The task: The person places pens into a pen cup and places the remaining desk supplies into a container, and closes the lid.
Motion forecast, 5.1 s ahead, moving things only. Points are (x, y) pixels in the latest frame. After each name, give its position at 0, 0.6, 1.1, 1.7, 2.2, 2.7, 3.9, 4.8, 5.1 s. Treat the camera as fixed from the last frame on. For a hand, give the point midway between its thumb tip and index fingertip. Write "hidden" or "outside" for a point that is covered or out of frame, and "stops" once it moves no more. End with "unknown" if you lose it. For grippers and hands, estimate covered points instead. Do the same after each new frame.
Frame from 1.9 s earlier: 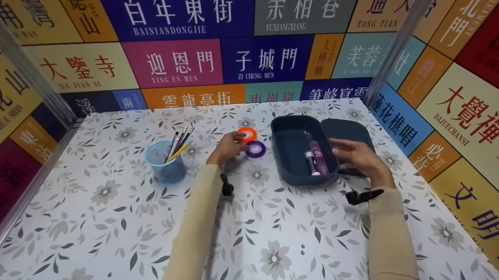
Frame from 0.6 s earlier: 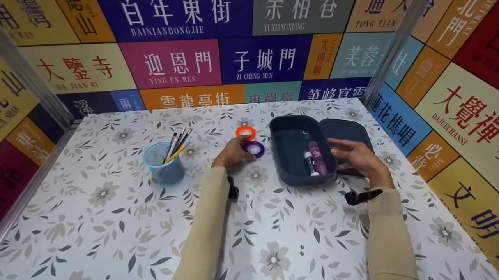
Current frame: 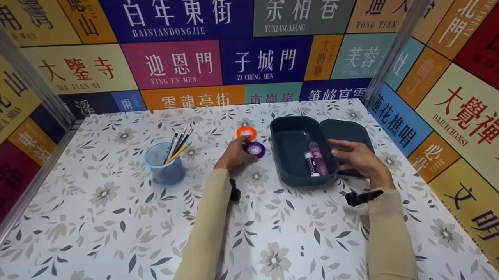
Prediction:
purple tape roll: (255, 149) (255, 144) (261, 133) (274, 132) (287, 133) (300, 141) (293, 158) stops
left hand: (259, 144) (260, 140) (266, 129) (280, 127) (293, 128) (306, 136) (301, 142) (273, 117) (262, 115)

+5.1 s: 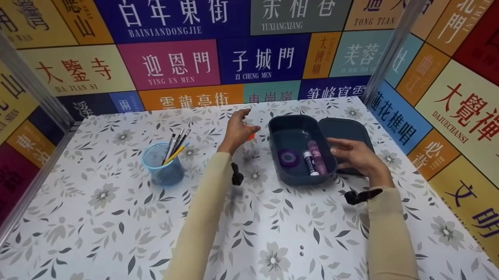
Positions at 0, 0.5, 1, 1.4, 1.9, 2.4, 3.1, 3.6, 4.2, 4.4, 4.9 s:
orange tape roll: (250, 135) (250, 135) (246, 131) (245, 132) (245, 132) (248, 135) (257, 124) (272, 122) (289, 118) (292, 120) (294, 124)
left hand: (261, 115) (257, 118) (252, 126) (251, 128) (247, 128) (251, 128) (259, 119) (275, 116) (291, 114) (294, 115) (295, 118)

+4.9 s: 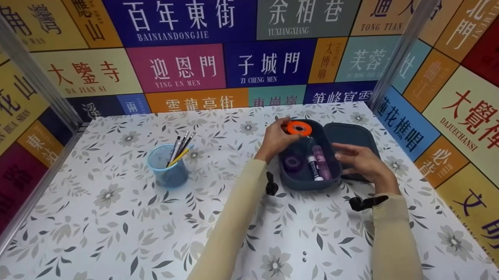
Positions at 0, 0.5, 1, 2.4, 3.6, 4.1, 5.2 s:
orange tape roll: (299, 128) (301, 132) (299, 147) (293, 146) stops
left hand: (299, 123) (304, 128) (303, 128) (283, 132) (283, 147) (285, 150) (285, 150)
right hand: (339, 147) (338, 147) (338, 147) (338, 146) (338, 146) (337, 146) (362, 139)

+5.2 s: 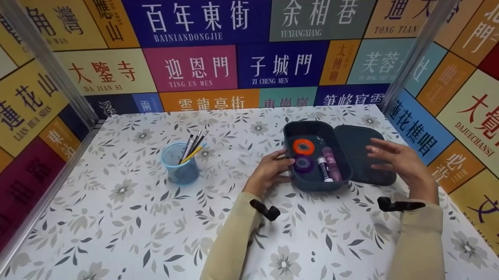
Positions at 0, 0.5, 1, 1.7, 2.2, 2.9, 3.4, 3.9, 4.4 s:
right hand: (374, 142) (389, 146) (399, 153) (399, 162) stops

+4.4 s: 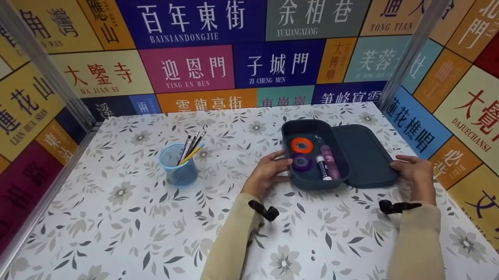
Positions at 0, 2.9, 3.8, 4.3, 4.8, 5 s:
dark blue container lid: (364, 156) (367, 127) (331, 133) (322, 137) (318, 138) (318, 139)
left hand: (294, 152) (295, 154) (289, 149) (290, 137) (294, 139) (294, 141)
right hand: (395, 157) (406, 138) (369, 140) (359, 141) (355, 140) (351, 143)

